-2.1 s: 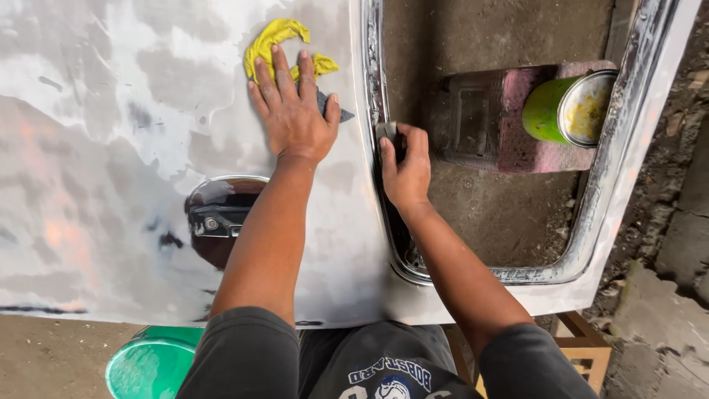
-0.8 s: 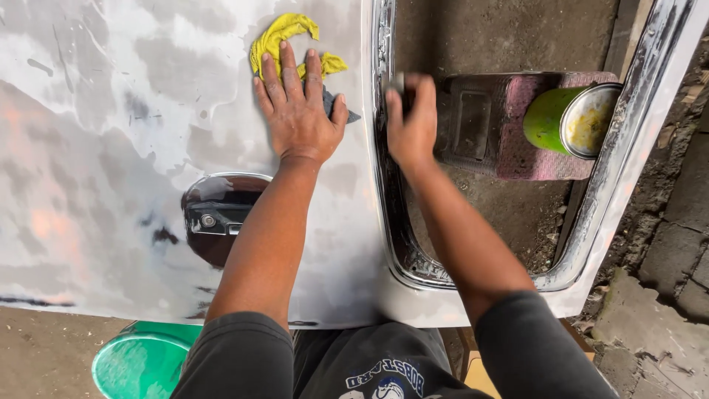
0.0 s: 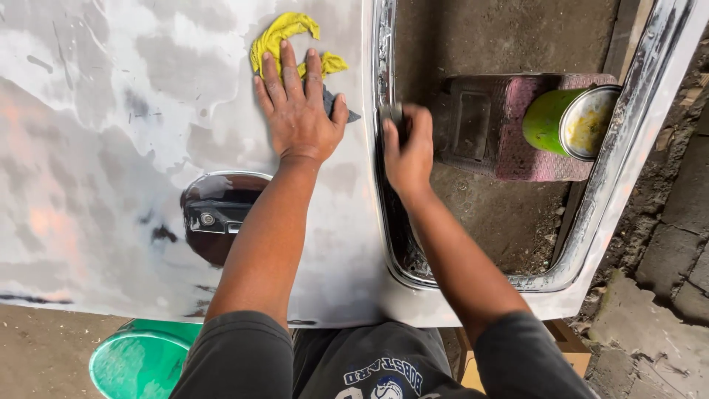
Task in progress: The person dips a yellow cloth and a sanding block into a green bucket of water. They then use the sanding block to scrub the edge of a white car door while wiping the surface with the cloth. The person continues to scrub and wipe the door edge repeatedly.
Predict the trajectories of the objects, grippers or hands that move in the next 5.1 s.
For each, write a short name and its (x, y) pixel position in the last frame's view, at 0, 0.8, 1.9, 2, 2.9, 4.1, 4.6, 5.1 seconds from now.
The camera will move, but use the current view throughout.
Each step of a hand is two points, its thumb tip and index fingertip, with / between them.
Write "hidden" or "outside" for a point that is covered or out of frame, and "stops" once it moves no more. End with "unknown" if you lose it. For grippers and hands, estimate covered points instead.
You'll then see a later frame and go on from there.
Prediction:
dark grey sanding block: (392, 116) (386, 66) (392, 86) (392, 85) (394, 159) (394, 127) (392, 150) (397, 174)
right hand: (389, 122)/(403, 110) (381, 75)/(400, 64) (390, 96)/(406, 85) (390, 87)/(406, 76) (392, 164)/(407, 151) (391, 131)/(404, 120) (391, 154)/(406, 143) (393, 178)/(408, 166)

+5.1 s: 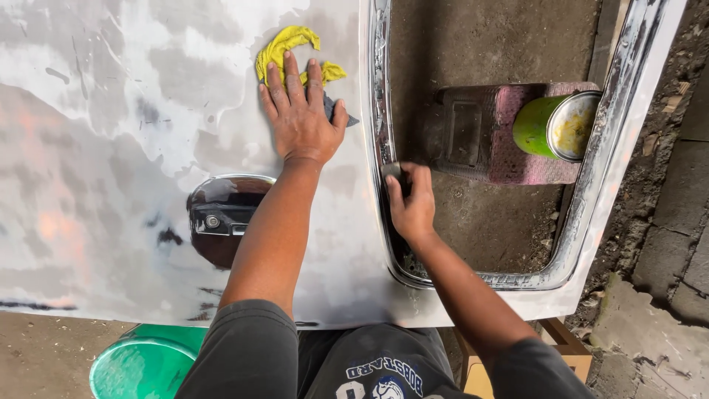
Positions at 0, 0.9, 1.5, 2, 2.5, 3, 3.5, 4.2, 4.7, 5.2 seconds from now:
yellow cloth with grey sandpaper scrap: (294, 58) (293, 53) (377, 130) (371, 86) (380, 169) (383, 206) (374, 232) (315, 172) stops
dark grey sanding block: (392, 174) (384, 133) (401, 201) (402, 203) (403, 202) (406, 218) (405, 257) (394, 211) (394, 217) (397, 229)
left hand: (339, 100)/(311, 58) (340, 100)/(312, 56) (391, 172)/(396, 136) (398, 118)/(392, 80) (395, 202)/(392, 167) (396, 246)/(391, 213) (380, 258)/(375, 227) (332, 185)/(301, 160) (336, 183)/(300, 159) (336, 178)/(299, 157)
right hand: (389, 178)/(403, 166) (384, 139)/(397, 127) (401, 204)/(412, 195) (402, 206)/(413, 195) (401, 207)/(415, 195) (403, 224)/(414, 212) (403, 259)/(410, 248) (392, 214)/(402, 208) (393, 224)/(404, 217) (398, 237)/(407, 227)

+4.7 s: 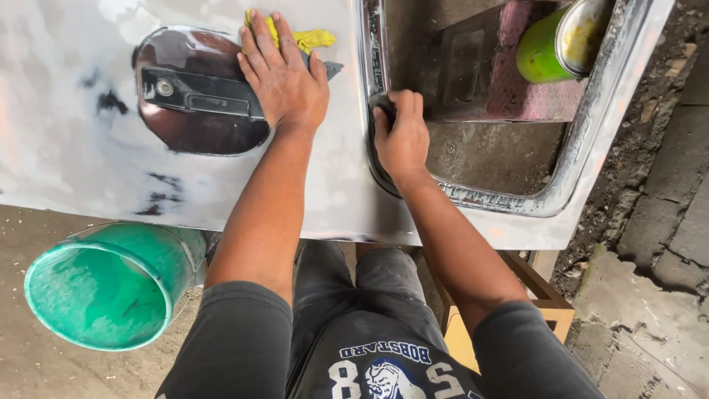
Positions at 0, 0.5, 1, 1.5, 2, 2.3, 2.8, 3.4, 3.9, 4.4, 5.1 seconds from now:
yellow cloth with grey sandpaper scrap: (290, 39) (292, 34) (294, 36) (292, 33) (308, 37) (324, 65) (321, 33) (320, 33) (321, 31) (324, 34) (330, 68)
dark grey sanding block: (380, 104) (382, 119) (383, 116) (382, 102) (380, 80) (393, 153) (391, 150) (392, 153) (396, 164) (401, 166) (392, 150)
left hand: (316, 57)/(273, 16) (316, 49)/(272, 13) (318, 50)/(275, 14) (316, 50)/(273, 11) (331, 66)/(296, 18) (348, 105)/(330, 54) (347, 59)/(320, 7) (346, 55)/(319, 3) (345, 58)/(318, 4) (346, 57)/(321, 7) (357, 106)/(334, 59)
right hand: (379, 113)/(391, 104) (384, 129)/(395, 115) (382, 128)/(394, 115) (381, 111)/(392, 98) (378, 89)/(391, 79) (392, 159)/(402, 147) (390, 157)/(402, 145) (389, 156)/(402, 143) (396, 171)/(407, 158) (400, 175)/(409, 162) (390, 157)/(396, 146)

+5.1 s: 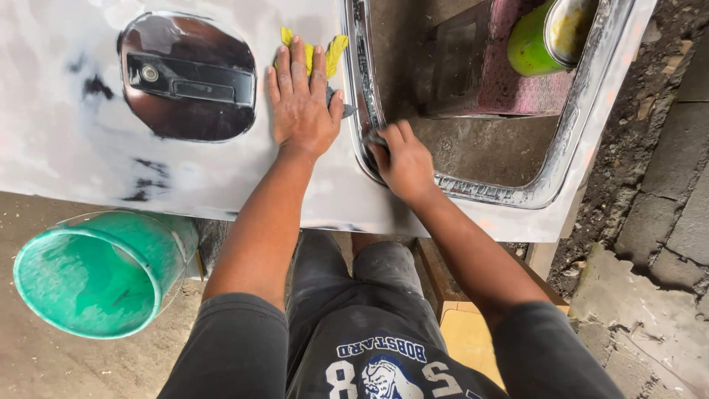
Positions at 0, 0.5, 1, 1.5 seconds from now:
yellow cloth with grey sandpaper scrap: (312, 55) (315, 72) stops
dark grey sanding block: (376, 139) (372, 134) (375, 147) (406, 167)
left hand: (340, 94)/(316, 47) (341, 110)/(318, 66) stops
right hand: (374, 146)/(380, 135) (373, 145)/(379, 133) (375, 157)/(378, 144) (404, 172)/(407, 160)

